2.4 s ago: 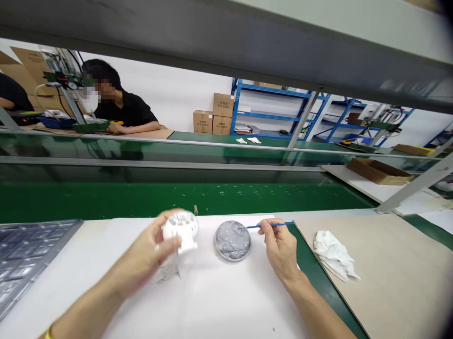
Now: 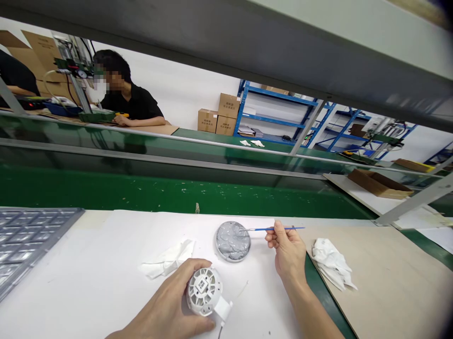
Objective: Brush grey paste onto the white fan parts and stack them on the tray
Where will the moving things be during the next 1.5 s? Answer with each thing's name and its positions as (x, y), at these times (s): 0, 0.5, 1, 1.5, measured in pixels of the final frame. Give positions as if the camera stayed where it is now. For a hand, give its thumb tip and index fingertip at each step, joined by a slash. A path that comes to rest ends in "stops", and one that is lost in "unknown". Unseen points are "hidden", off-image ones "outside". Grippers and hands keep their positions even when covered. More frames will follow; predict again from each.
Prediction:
thin blue brush: (275, 229) (272, 229) (259, 252) (249, 260)
left hand: (206, 320)/(209, 271) (210, 314)/(211, 269) stops
right hand: (277, 222)/(274, 229) (277, 222)/(276, 230) (265, 238)/(264, 251) (253, 249)/(250, 261)

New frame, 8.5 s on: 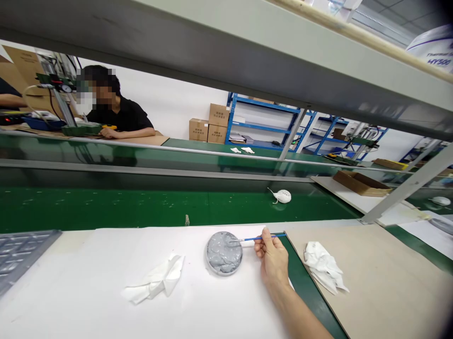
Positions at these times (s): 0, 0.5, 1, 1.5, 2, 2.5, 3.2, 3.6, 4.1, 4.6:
thin blue brush: (258, 238) (259, 236) (260, 234) (253, 234) (256, 234) (257, 237) (259, 239) (245, 260) (240, 267) (245, 267)
round white fan part: (283, 196) (283, 196) (283, 196) (268, 193) (257, 190) (201, 179) (203, 305) (200, 303) stops
right hand: (264, 227)/(263, 238) (268, 226)/(262, 237) (268, 224)/(259, 236) (266, 223)/(255, 235) (265, 224)/(254, 236) (265, 227)/(259, 236) (265, 231)/(264, 239) (253, 246)/(249, 257) (247, 253)/(241, 265) (250, 256)/(242, 264)

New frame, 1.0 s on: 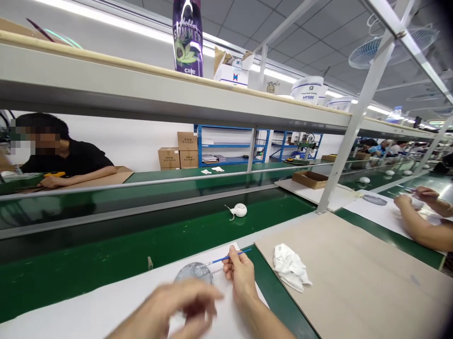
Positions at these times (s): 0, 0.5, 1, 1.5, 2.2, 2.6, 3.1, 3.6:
thin blue brush: (228, 257) (222, 259) (226, 258) (226, 261) (228, 263) (209, 293) (204, 303) (209, 301)
round white fan part: (240, 210) (235, 211) (228, 210) (164, 215) outside outside outside outside
left hand: (212, 290)/(224, 287) (228, 222)/(238, 213) (231, 220)/(233, 214) (174, 218)/(169, 205) outside/(169, 323) outside/(171, 326) outside/(170, 330) outside/(168, 330)
right hand: (232, 244)/(229, 259) (231, 244)/(226, 260) (231, 245)/(225, 261) (231, 248)/(230, 259) (230, 253)/(233, 261) (215, 274)/(214, 288) (210, 284)/(207, 300) (212, 286)/(208, 299)

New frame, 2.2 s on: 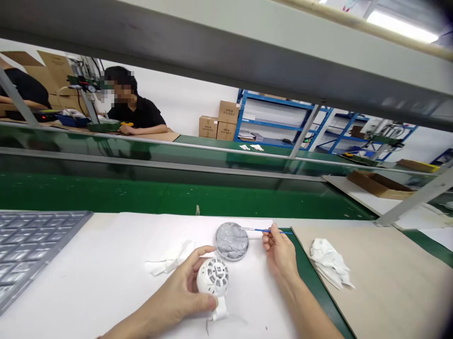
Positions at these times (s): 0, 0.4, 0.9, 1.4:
thin blue brush: (265, 231) (251, 246) (246, 252) (251, 252)
right hand: (271, 223)/(270, 230) (260, 235)/(255, 245) (253, 240)/(247, 251) (256, 242)/(248, 250)

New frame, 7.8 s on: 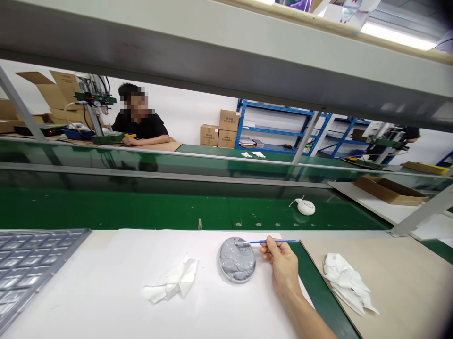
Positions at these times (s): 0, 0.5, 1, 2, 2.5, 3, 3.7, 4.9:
thin blue brush: (268, 242) (267, 241) (266, 239) (267, 236) (263, 235) (270, 242) (262, 255) (259, 282)
round white fan part: (306, 207) (306, 207) (306, 207) (282, 196) hidden hidden (210, 314) (204, 316)

